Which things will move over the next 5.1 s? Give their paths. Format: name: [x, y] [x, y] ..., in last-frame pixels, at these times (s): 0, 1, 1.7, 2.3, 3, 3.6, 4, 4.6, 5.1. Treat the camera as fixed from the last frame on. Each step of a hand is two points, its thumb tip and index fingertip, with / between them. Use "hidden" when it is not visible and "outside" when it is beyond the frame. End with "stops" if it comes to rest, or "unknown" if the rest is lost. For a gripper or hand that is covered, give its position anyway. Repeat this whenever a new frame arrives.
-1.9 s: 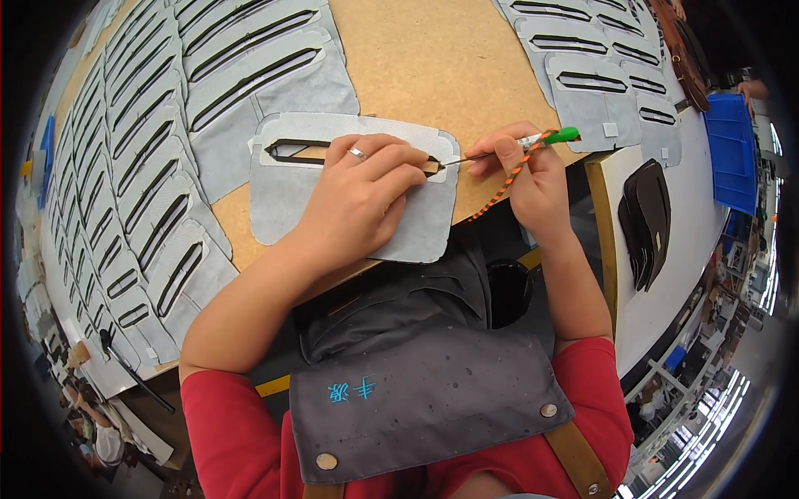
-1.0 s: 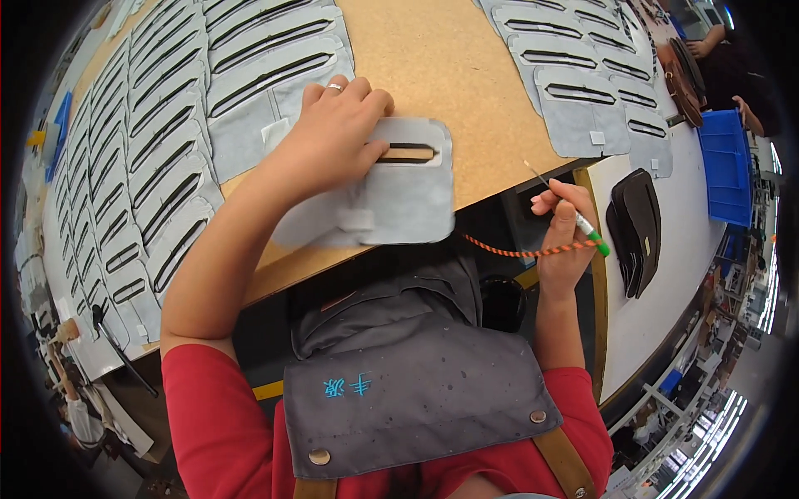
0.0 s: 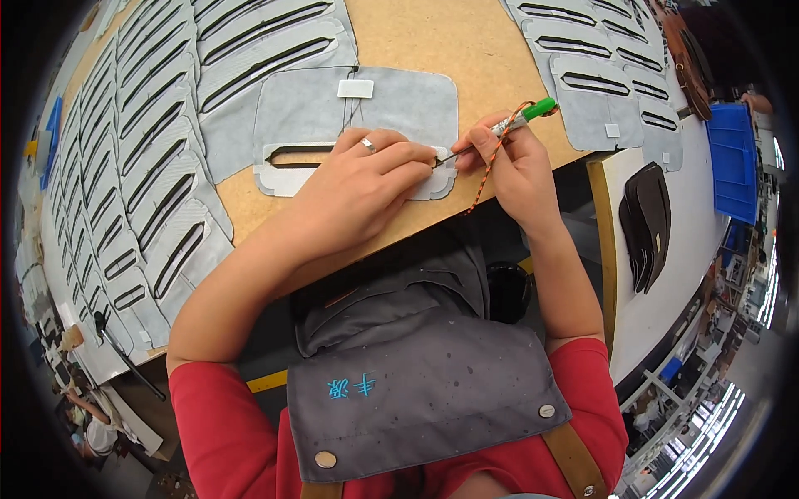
green-handled awl with orange cord: [509, 125] [511, 202] [515, 186] [509, 218] [542, 132] [559, 132] [518, 145] [536, 209] [572, 203]
slotted leather panel, black with grey back: [357, 132] [356, 134] [357, 139] [361, 145] [360, 146] [363, 137] [366, 136] [361, 128] [396, 148]
left hand: [405, 189]/[422, 174] [415, 181]/[424, 168] [414, 193]/[430, 170] [412, 205]/[435, 173] [410, 205]/[435, 171] [406, 180]/[418, 130] [403, 189]/[428, 176] [406, 186]/[424, 174] [305, 174]/[309, 125]
right hand: [478, 129]/[469, 136] [474, 193]/[478, 185] [471, 181]/[473, 173] [470, 200]/[473, 192] [502, 135]/[498, 140] [525, 126]/[513, 131] [486, 145]/[479, 154] [482, 204]/[494, 177] [515, 165]/[530, 157]

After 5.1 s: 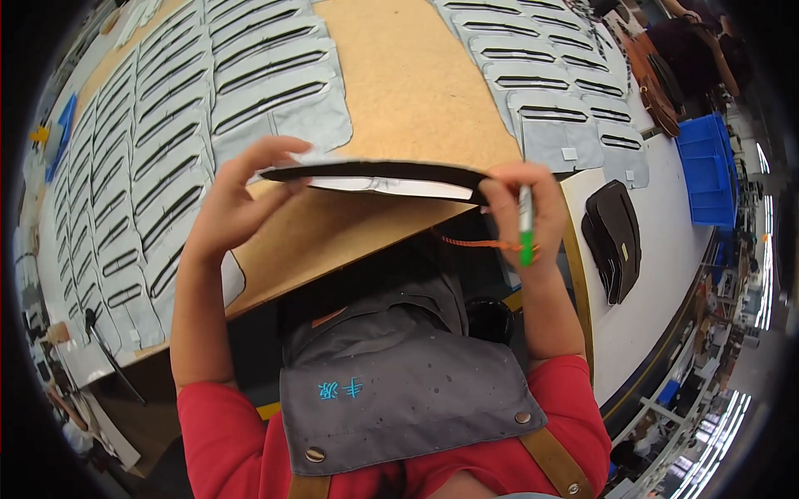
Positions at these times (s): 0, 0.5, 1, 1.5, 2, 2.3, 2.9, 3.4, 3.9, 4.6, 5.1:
green-handled awl with orange cord: [526, 212] [493, 151] [525, 192] [668, 305] [603, 259] [543, 206] [461, 166] [467, 190] [478, 255] [473, 233] [475, 234]
slotted leather panel, black with grey back: [377, 178] [378, 169] [406, 171] [621, 237] stops
slotted leather panel, black with grey back: [280, 125] [280, 125] [280, 125] [286, 116] [277, 105] [331, 205] [331, 218] stops
left hand: [298, 192]/[305, 151] [294, 133]/[299, 103] [292, 133]/[291, 108] [288, 156]/[294, 135] [278, 144]/[279, 136] [337, 244]/[344, 238] [375, 221]/[387, 209] [378, 227]/[391, 216] [381, 219]/[389, 212] [374, 230]/[394, 213] [374, 228]/[396, 210]
right hand: [473, 184]/[486, 176] [468, 129]/[472, 139] [511, 166]/[521, 159] [673, 288]/[673, 284] [596, 229]/[599, 203] [510, 191]/[502, 180] [434, 168]/[428, 180] [425, 196]/[429, 202] [439, 249]/[442, 237] [443, 228]/[440, 220] [444, 227]/[441, 221]

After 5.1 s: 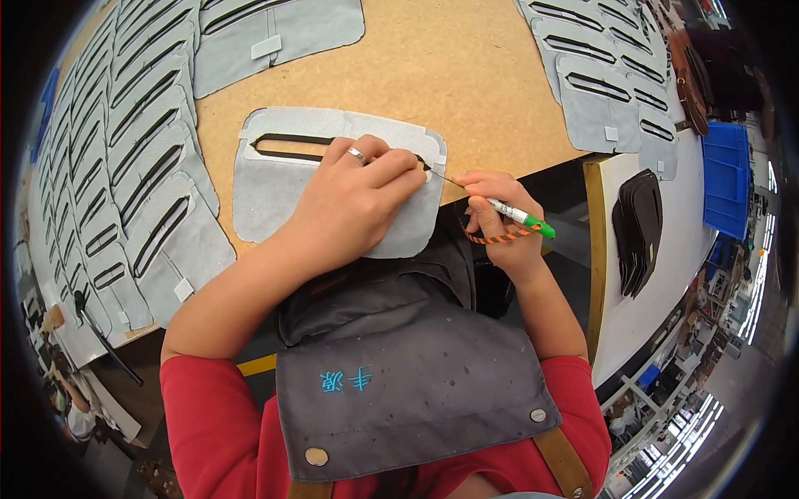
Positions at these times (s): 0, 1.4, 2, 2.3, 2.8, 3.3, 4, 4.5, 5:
green-handled awl with orange cord: [506, 210] [517, 149] [532, 154] [509, 162] [491, 141] [499, 240] [468, 226] [474, 213] [530, 207]
left hand: [390, 193]/[417, 173] [390, 196]/[424, 169] [382, 176]/[401, 165] [384, 186]/[402, 176] [391, 197]/[413, 183] [380, 190]/[412, 176] [382, 197]/[400, 188] [395, 182]/[406, 165] [414, 215]/[431, 196]
right hand: [471, 197]/[468, 190] [480, 147]/[474, 150] [504, 144]/[487, 149] [471, 160]/[462, 164] [454, 158]/[452, 163] [464, 228]/[471, 210] [432, 220]/[443, 201] [444, 203]/[453, 182] [502, 185]/[516, 170]

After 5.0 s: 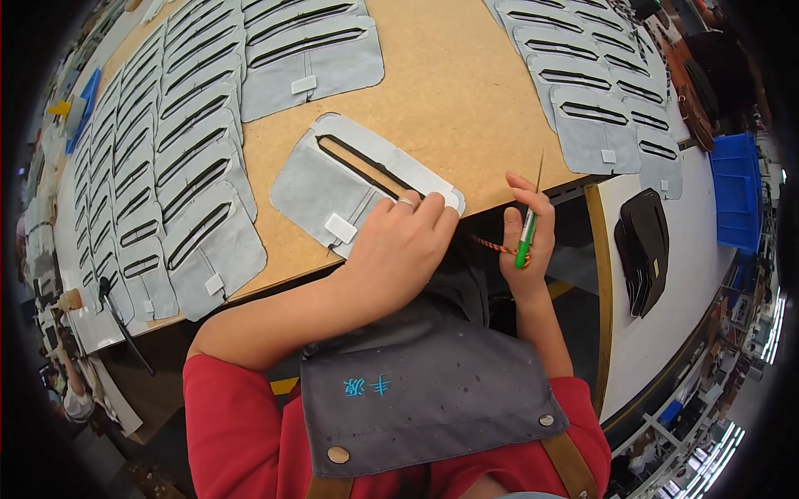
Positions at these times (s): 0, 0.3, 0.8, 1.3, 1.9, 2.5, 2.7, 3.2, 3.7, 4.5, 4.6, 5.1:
green-handled awl with orange cord: [529, 225] [547, 216] [548, 219] [507, 203] [493, 153] [480, 141] [488, 172] [507, 251] [498, 242] [491, 228] [485, 232] [536, 163]
slotted leather panel, black with grey back: [365, 193] [391, 172] [417, 140] [363, 151] stops
left hand: [425, 233]/[440, 215] [441, 184]/[458, 159] [352, 115]/[345, 109] [385, 217]/[384, 211] [397, 209]/[411, 202] [398, 212]/[410, 204] [395, 208]/[406, 203] [403, 202]/[410, 197] [397, 219]/[419, 207] [405, 219]/[429, 200] [406, 219]/[430, 199] [404, 216]/[426, 194]
right hand: [504, 206]/[515, 191] [531, 195]/[534, 177] [534, 201]/[534, 181] [481, 180]/[481, 157] [460, 156]/[453, 170] [451, 152]/[448, 171] [450, 186]/[452, 190] [466, 238]/[472, 223] [463, 228]/[465, 219] [452, 215]/[455, 207] [447, 216]/[453, 208] [503, 160]/[493, 165]

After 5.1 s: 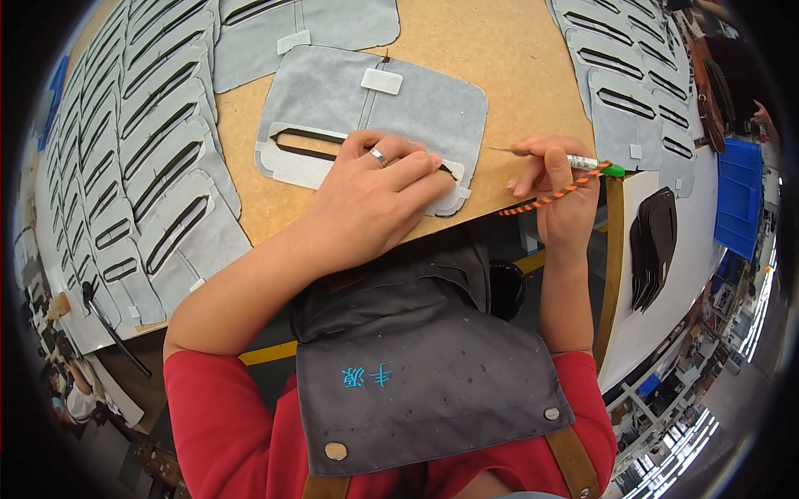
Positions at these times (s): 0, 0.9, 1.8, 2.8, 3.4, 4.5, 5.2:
green-handled awl with orange cord: [576, 161] [539, 192] [475, 222] [540, 139] [537, 131] [505, 231] [493, 242]
slotted leather panel, black with grey back: [372, 128] [371, 128] [373, 130] [401, 140] [393, 130] [410, 144] [407, 140]
left hand: [415, 201]/[444, 179] [413, 199]/[447, 181] [413, 187]/[446, 173] [285, 92]/[293, 52] [285, 78]/[288, 48] [425, 183]/[454, 170] [441, 182]/[485, 155]
right hand: [539, 152]/[526, 154] [500, 180]/[496, 179] [442, 220]/[455, 197] [509, 108]/[511, 120] [503, 112]/[511, 99] [483, 204]/[495, 206] [473, 211]/[483, 211]

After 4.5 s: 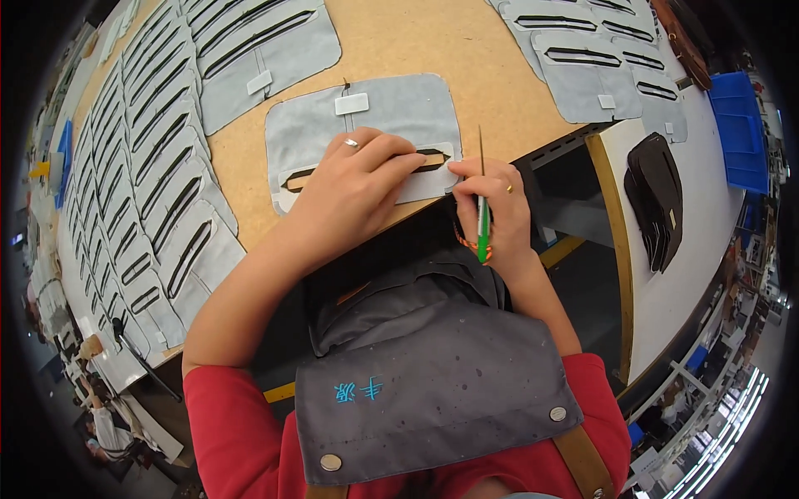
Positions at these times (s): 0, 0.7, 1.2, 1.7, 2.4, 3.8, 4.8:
green-handled awl with orange cord: [483, 212] [475, 225] [476, 199] [680, 265] [714, 274] [594, 224] [660, 255]
slotted leather panel, black with grey back: [363, 146] [365, 147] [364, 144] [576, 157] [680, 191] [666, 191] [666, 191]
slotted leather panel, black with grey back: [263, 57] [263, 57] [263, 57] [263, 57] [263, 57] [232, 19] [334, 161]
left hand: [394, 181]/[417, 163] [410, 177]/[443, 143] [416, 190]/[423, 178] [283, 97]/[298, 85] [317, 112]/[328, 100] [218, 59]/[215, 46] [364, 203]/[373, 193]
right hand: [457, 191]/[465, 188] [452, 201]/[456, 196] [456, 198]/[459, 168] [678, 222]/[687, 222] [726, 247]/[727, 244] [582, 189]/[586, 164] [648, 210]/[651, 179]

